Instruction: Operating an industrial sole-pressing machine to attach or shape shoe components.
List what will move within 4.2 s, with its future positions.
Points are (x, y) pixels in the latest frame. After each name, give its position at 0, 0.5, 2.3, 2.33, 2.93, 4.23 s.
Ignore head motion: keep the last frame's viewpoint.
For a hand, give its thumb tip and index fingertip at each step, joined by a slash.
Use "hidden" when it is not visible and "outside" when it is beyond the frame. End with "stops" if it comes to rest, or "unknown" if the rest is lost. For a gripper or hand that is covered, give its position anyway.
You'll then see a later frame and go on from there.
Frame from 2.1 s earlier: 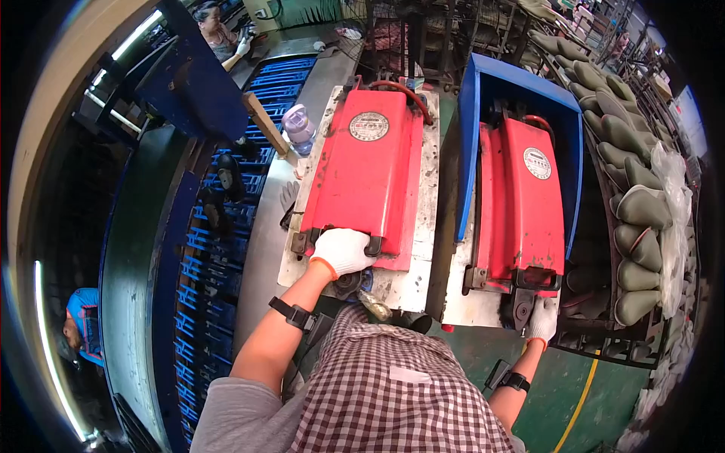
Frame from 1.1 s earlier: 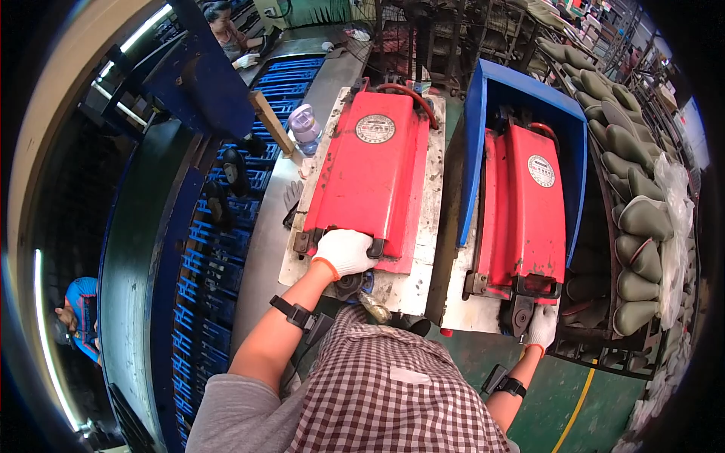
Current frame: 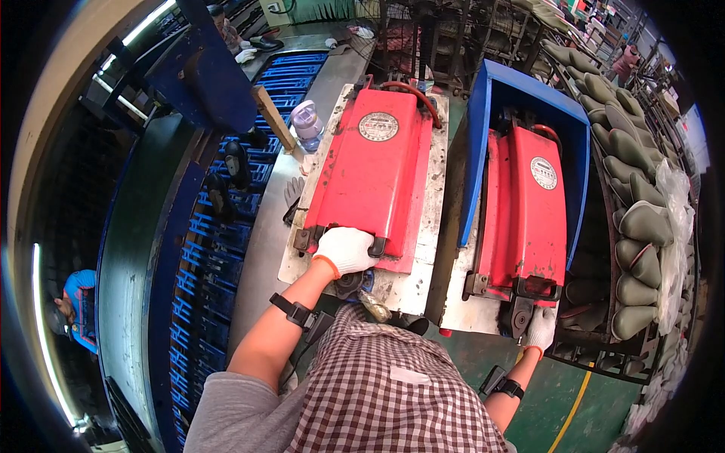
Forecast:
red press lid with round label: (369, 170) (369, 170) (369, 170) (369, 170) (369, 161) (377, 109)
metal latch lever with taped handle: (365, 297) (365, 297) (364, 287) (362, 289) (341, 288) (335, 293)
right hand: (540, 306)/(540, 310) (539, 306)/(539, 311) (360, 306)/(367, 313) (360, 307)/(368, 314) (330, 305)/(343, 316) (302, 259)/(304, 235)

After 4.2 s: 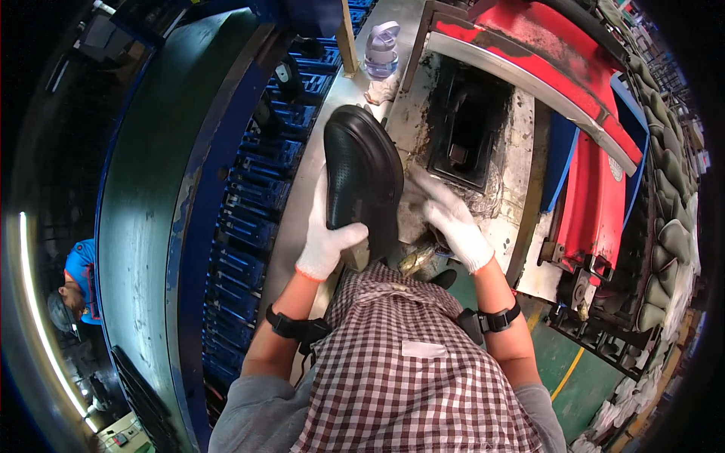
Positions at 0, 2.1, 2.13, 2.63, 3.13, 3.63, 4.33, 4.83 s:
red press lid with round label: (544, 62) (544, 62) (544, 62) (544, 62) (544, 62) (558, 78) (487, 106) (472, 113)
black shoe on green last: (362, 181) (255, 154) stops
black shoe on green last: hidden (211, 276) (219, 271) (301, 212) (470, 130) (460, 129) hidden hidden
left hand: (364, 225)/(339, 163) (203, 269)/(213, 265) (206, 271)/(215, 267) (289, 260)/(298, 227) (378, 124)/(315, 52) (574, 52)/(598, 16) (496, 206)/(472, 186) (474, 217)/(455, 202)
right hand: (422, 207)/(410, 175) (452, 226)/(446, 214) (452, 226)/(446, 215) (382, 246)/(383, 207) (459, 131)/(480, 113) (443, 135)/(467, 116) (428, 281)/(414, 268) (403, 258)/(382, 261)

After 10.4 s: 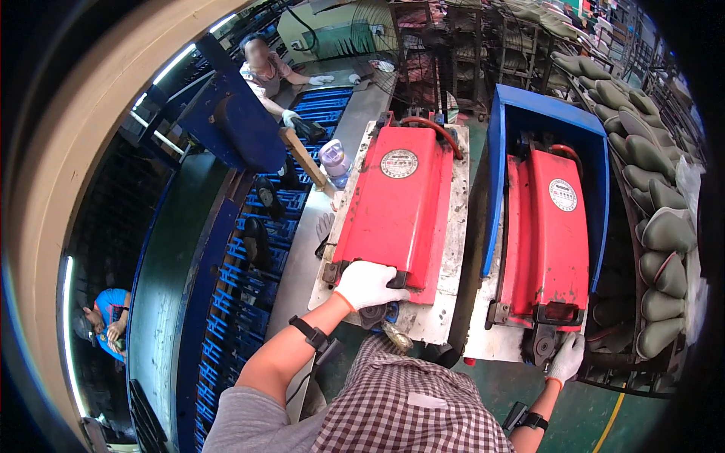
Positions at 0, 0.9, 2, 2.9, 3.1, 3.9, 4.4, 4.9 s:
red press lid with white round label: (552, 236) (554, 228) (614, 156) stops
black shoe on green last: hidden hidden (512, 289) (433, 328) (421, 320) (261, 294) (240, 255) (246, 259)
metal latch lever with taped handle: (545, 351) (532, 359) (527, 362) stops
left hand: (406, 296)/(383, 284) (537, 333)/(554, 322) (435, 230)/(442, 218) (419, 301)/(423, 266) (395, 276)/(391, 244) (264, 294)/(263, 295) (246, 276)/(229, 267) (218, 339)/(230, 339)
right hand: (574, 333)/(573, 337) (516, 380)/(522, 363) (538, 324)/(527, 293) (474, 355)/(456, 331) (466, 341)/(448, 324) (393, 335)/(381, 314) (413, 341)/(400, 321) (422, 343)/(406, 322)

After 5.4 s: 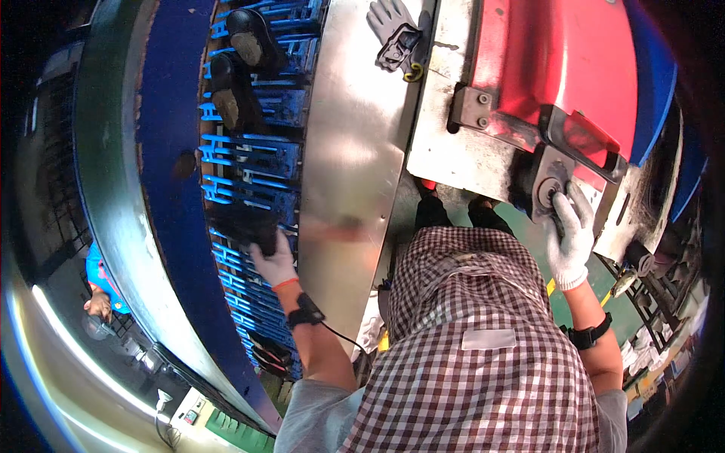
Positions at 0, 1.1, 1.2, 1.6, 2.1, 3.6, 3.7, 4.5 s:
black shoe on green last: (245, 224) (677, 166) (675, 155) (672, 153) hidden hidden hidden hidden
right hand: (554, 219)/(556, 194) (667, 184)/(682, 172) (660, 175)/(675, 163) (654, 169)/(670, 157) (650, 245)/(650, 239) (651, 237)/(649, 237) stops

